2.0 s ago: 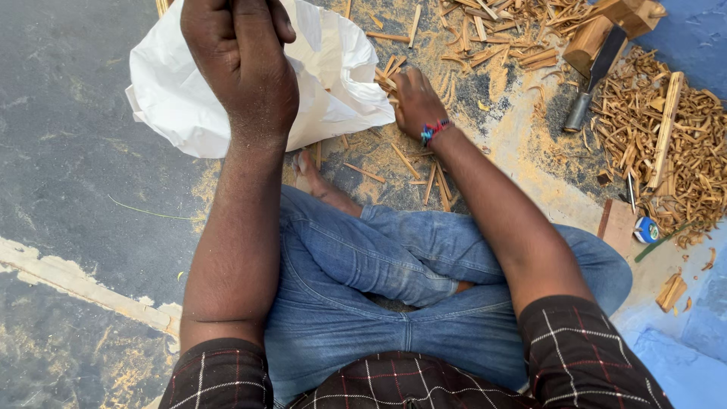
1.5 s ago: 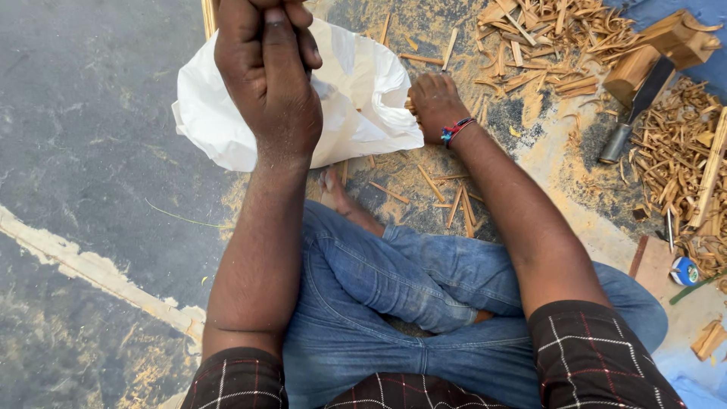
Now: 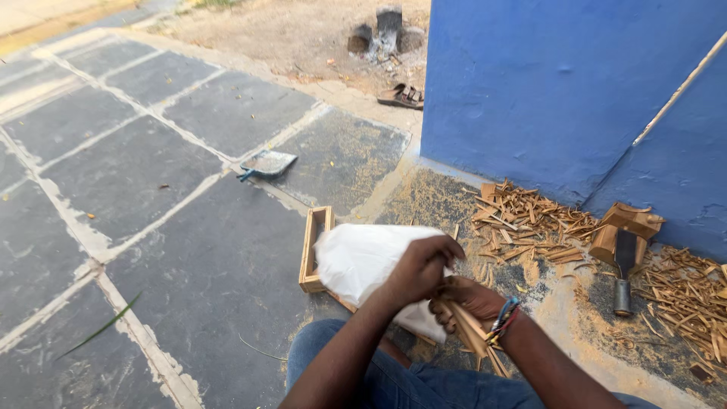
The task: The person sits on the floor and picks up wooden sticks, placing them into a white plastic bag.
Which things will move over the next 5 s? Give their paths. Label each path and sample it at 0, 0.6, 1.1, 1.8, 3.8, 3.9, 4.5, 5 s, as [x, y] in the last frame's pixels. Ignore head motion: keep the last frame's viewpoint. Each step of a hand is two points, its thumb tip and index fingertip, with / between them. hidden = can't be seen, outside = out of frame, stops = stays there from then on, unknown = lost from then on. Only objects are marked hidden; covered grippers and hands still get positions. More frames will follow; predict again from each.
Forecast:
white plastic bag: [369, 264] [473, 292] [467, 264] [402, 231] hidden hidden [379, 230] [383, 233]
bundle of wooden sticks: [471, 332] [453, 276] [455, 256] [455, 256] hidden hidden hidden hidden
bundle of wooden sticks: hidden hidden hidden [471, 311] [474, 299] [474, 298] [470, 300] [468, 296]
left hand: [436, 255]/[458, 255] [418, 211]/[429, 206] [423, 236]/[427, 223] [365, 178]/[367, 164] unknown
right hand: [442, 287]/[435, 296] [458, 242]/[451, 244] [471, 267]/[480, 241] [533, 219]/[527, 226] [487, 281]/[493, 280] [486, 285]/[493, 281] [483, 289]/[495, 281] [487, 274]/[492, 266]

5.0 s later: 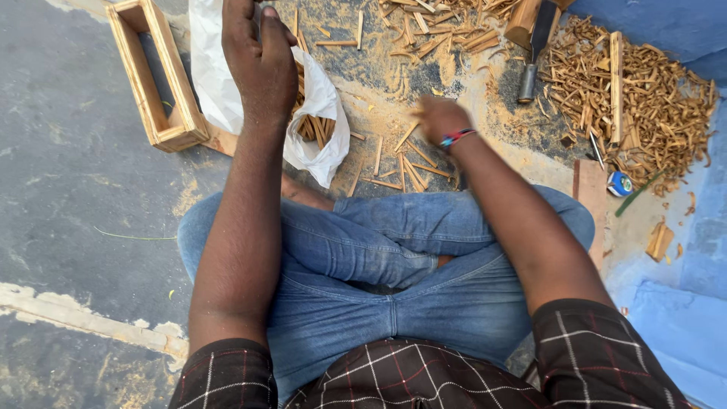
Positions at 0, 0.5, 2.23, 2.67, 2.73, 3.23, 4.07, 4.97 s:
white plastic bag: [295, 97] [291, 100] hidden hidden hidden [309, 112] [334, 103] hidden
bundle of wooden sticks: [411, 153] [406, 156] [395, 142] [400, 136] [410, 140] [399, 138] hidden hidden
left hand: [266, 12]/outside [268, 12]/[282, 35] unknown
right hand: [425, 118]/[430, 107] [409, 134]/[412, 128] [402, 151]/[410, 125] [407, 135]/[409, 119] [409, 131]/[411, 118] [386, 118]/[371, 113] [425, 98]/[429, 101] [403, 161]/[391, 141]

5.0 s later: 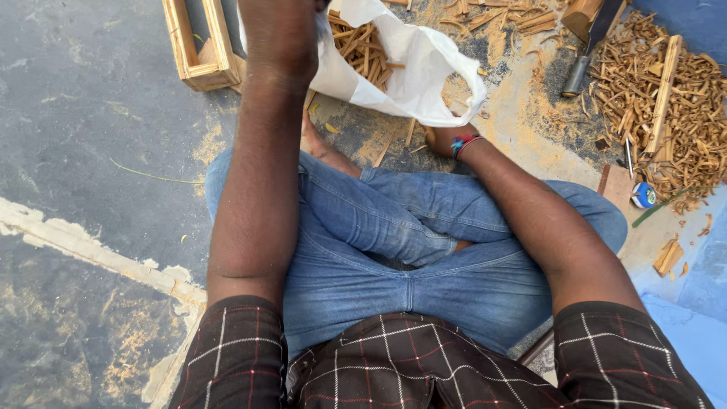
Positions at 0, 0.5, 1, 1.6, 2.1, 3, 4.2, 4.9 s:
white plastic bag: hidden hidden [251, 106] [326, 73] [512, 89] [511, 51] stops
handful of wooden sticks: hidden hidden hidden hidden hidden hidden outside [390, 3]
bunch of thin wooden sticks: hidden hidden hidden hidden hidden [304, 64] [322, 64] [311, 54]
right hand: [428, 132]/[419, 110] [398, 125]/[404, 122] [386, 164]/[384, 156] [441, 134]/[432, 115] [483, 73]/[511, 80] [341, 110]/[335, 92] outside [389, 10]/[390, 1]

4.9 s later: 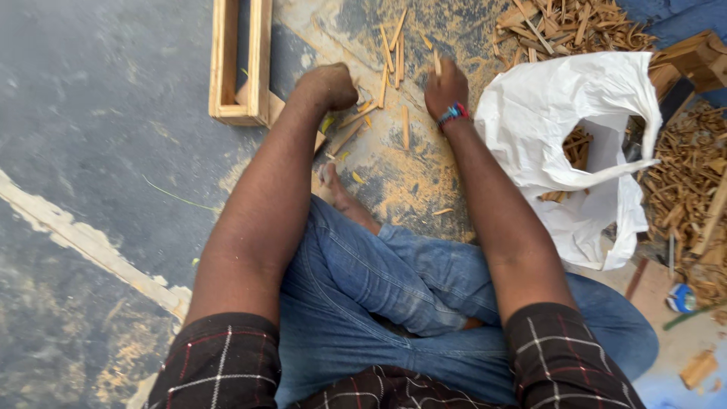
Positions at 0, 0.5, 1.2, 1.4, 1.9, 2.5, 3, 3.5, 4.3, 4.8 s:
white plastic bag: [570, 148] [570, 148] [570, 148] [570, 148] [570, 148] [570, 148] [570, 148] [570, 148] [570, 148] [606, 161]
handful of wooden sticks: [437, 66] [390, 62] [432, 96] [407, 109] [380, 94] [404, 43] [408, 49] [472, 120] hidden hidden
bunch of thin wooden sticks: [354, 116] [342, 126] [361, 107] [365, 100] [351, 71] [332, 60] [347, 43] [446, 101] [468, 189] [569, 233]
left hand: [341, 95]/[340, 88] [349, 106]/[347, 103] [339, 108]/[343, 98] [345, 127]/[347, 107] [352, 79]/[339, 79] [352, 50]/[349, 51] [364, 64]/[367, 52] [464, 99]/[449, 93] [443, 147]/[440, 151] [546, 222]/[536, 222]
right hand: [435, 73]/[437, 64] [378, 65]/[405, 55] [425, 79]/[424, 85] [410, 118]/[413, 104] [389, 104]/[397, 99] [407, 61]/[421, 45] [413, 66]/[422, 50] [460, 123]/[470, 100] [492, 200]/[483, 176] [613, 224]/[632, 196]

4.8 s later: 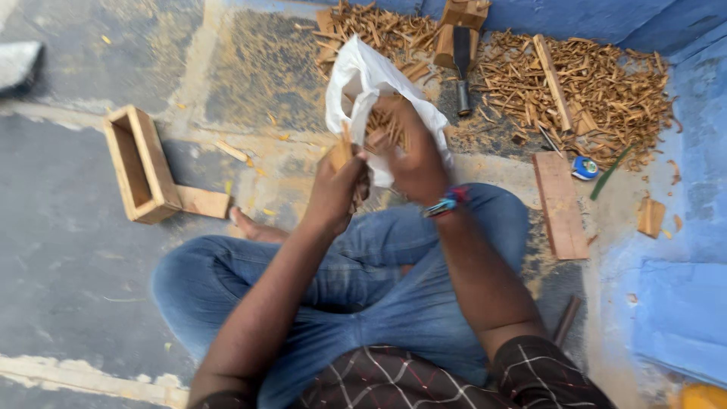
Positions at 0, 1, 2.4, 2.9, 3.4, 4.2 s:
white plastic bag: [381, 105] [387, 121] [329, 147] [337, 147] [330, 152] [346, 161]
left hand: [360, 163]/[358, 167] [289, 59]/[288, 68] unknown
right hand: [379, 139]/[382, 116] [440, 122]/[461, 92] [375, 176]/[374, 167] [380, 167]/[372, 161] [375, 156]/[374, 129] [360, 169]/[356, 151]

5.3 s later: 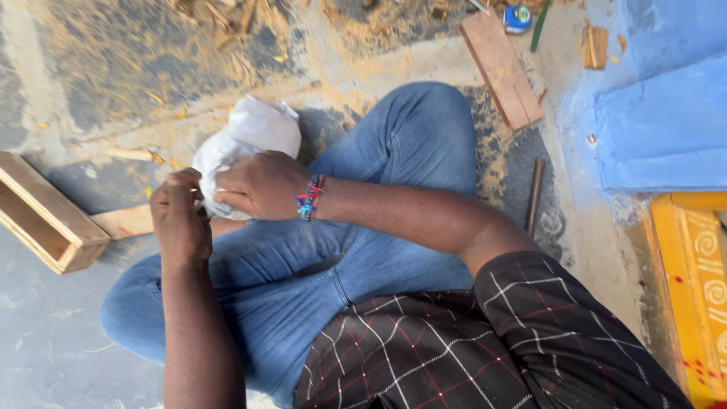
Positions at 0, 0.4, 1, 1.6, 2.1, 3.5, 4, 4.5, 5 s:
white plastic bag: [247, 148] [243, 144] [244, 158] [527, 131] [617, 346] hidden hidden hidden hidden
rectangular wooden box frame: [45, 214] [45, 214] [45, 214] [45, 214] [45, 214] [45, 214] [10, 263] [7, 282] [71, 355]
left hand: [183, 174]/[208, 182] [231, 182]/[246, 180] [248, 187]/[233, 161] [516, 235]/[544, 183] [461, 247]/[485, 215] [201, 167]/[197, 113] [28, 229]/outside [59, 267]/outside [137, 327]/[69, 321]
right hand: [219, 197]/[233, 190] [230, 183]/[237, 163] [240, 165]/[240, 156] [499, 181]/[611, 105] [665, 309]/[714, 278] [282, 126]/[263, 81] [243, 203]/[222, 174] [250, 198]/[233, 170] [250, 203]/[229, 172]

